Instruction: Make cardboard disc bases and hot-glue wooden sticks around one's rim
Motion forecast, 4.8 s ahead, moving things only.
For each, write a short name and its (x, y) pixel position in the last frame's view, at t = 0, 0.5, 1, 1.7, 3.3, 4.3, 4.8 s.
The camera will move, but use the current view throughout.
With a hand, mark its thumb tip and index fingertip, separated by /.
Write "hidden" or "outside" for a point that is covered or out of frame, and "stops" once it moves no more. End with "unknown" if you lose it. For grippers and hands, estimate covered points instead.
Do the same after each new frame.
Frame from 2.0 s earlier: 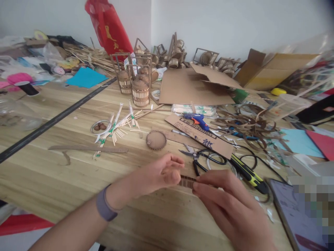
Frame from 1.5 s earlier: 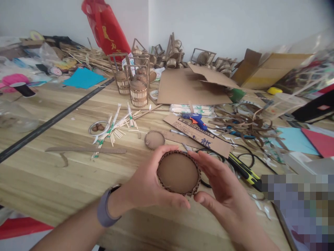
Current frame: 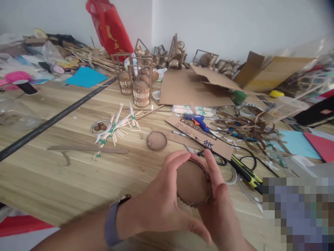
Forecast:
large rimmed cardboard disc: (193, 183) (186, 182) (187, 185) (178, 180) (179, 180) (179, 177) (182, 183)
black-handled scissors: (202, 153) (202, 153) (202, 153) (202, 153) (202, 153) (202, 164) (203, 167)
left hand: (214, 237)/(188, 153) (192, 174)/(192, 166) (192, 174)/(187, 166) (170, 155)/(181, 163) (166, 149)/(175, 158) (185, 192)/(185, 159) (187, 199)/(189, 166)
right hand: (220, 184)/(204, 152) (223, 214)/(208, 155) (171, 202)/(207, 162) (180, 209)/(213, 154) (193, 173)/(194, 162) (206, 170)/(202, 155) (215, 135)/(209, 127)

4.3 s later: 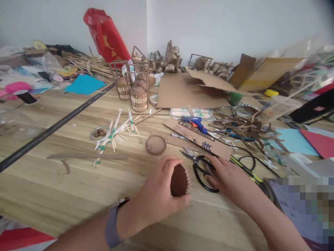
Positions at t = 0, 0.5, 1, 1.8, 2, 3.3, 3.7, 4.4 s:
large rimmed cardboard disc: (179, 181) (182, 186) (184, 189) (182, 183) (180, 179) (178, 177) stops
black-handled scissors: (201, 166) (202, 170) (202, 170) (206, 168) (217, 174) (220, 188) (217, 181) (217, 183)
left hand: (185, 195)/(184, 163) (188, 203)/(188, 169) (189, 207)/(191, 171) (189, 200)/(186, 163) (189, 199)/(184, 160) (186, 192)/(185, 169) (184, 191)/(184, 162) (184, 192)/(184, 162)
right hand: (206, 173)/(202, 157) (213, 136)/(206, 129) (208, 135)/(203, 127) (205, 171)/(201, 157) (206, 174)/(205, 163) (204, 191)/(200, 183) (204, 184)/(204, 174) (201, 187)/(202, 179)

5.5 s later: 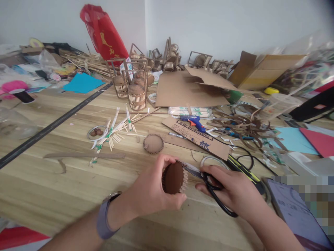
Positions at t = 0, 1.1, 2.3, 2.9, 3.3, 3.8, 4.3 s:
large rimmed cardboard disc: (174, 177) (177, 183) (180, 198) (166, 171) stops
black-handled scissors: (211, 183) (227, 173) (206, 192) (198, 177) (195, 177) (194, 176) (193, 179)
left hand: (183, 199)/(176, 164) (183, 208)/(182, 163) (185, 220)/(195, 191) (175, 170)/(172, 163) (171, 165)/(169, 171) (168, 158)/(164, 165) (185, 185)/(178, 193)
right hand: (199, 184)/(199, 175) (203, 171)/(209, 167) (195, 188)/(193, 190) (197, 178)/(191, 170) (198, 178)/(190, 169) (196, 176)/(194, 163) (189, 187)/(186, 190)

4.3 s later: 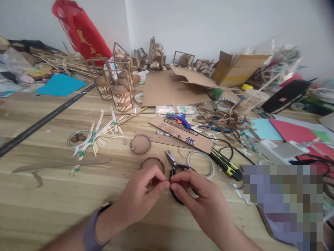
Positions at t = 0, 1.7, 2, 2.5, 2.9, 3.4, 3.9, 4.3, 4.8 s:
large rimmed cardboard disc: (152, 167) (152, 167) (152, 167) (155, 171) (156, 170) (156, 166) (156, 167) (161, 178) (153, 180)
left hand: (169, 182)/(164, 190) (171, 197)/(170, 198) (167, 187)/(164, 189) (161, 183)/(150, 161) (162, 187)/(157, 164) (162, 176)/(158, 155) (165, 180)/(157, 154) (169, 199)/(164, 169) (135, 154)/(141, 150)

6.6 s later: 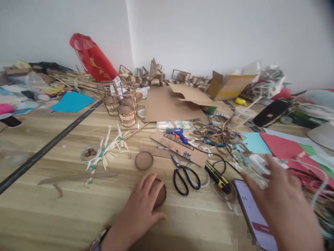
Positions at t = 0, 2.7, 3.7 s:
large rimmed cardboard disc: (156, 193) (140, 181) (175, 191)
bunch of short wooden sticks: (110, 156) (114, 151) (134, 167)
left hand: (160, 212)/(163, 185) (122, 160)/(123, 163) (150, 198)/(143, 169)
right hand: (239, 177)/(242, 165) (186, 185)/(184, 180) (183, 204)/(174, 204)

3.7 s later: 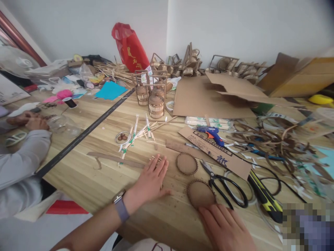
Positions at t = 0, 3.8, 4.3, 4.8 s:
large rimmed cardboard disc: (201, 195) (200, 185) stops
bunch of short wooden sticks: (158, 159) (165, 171) stops
left hand: (173, 194)/(168, 163) (160, 135)/(157, 123) (156, 145)/(157, 144) (154, 143)/(156, 144)

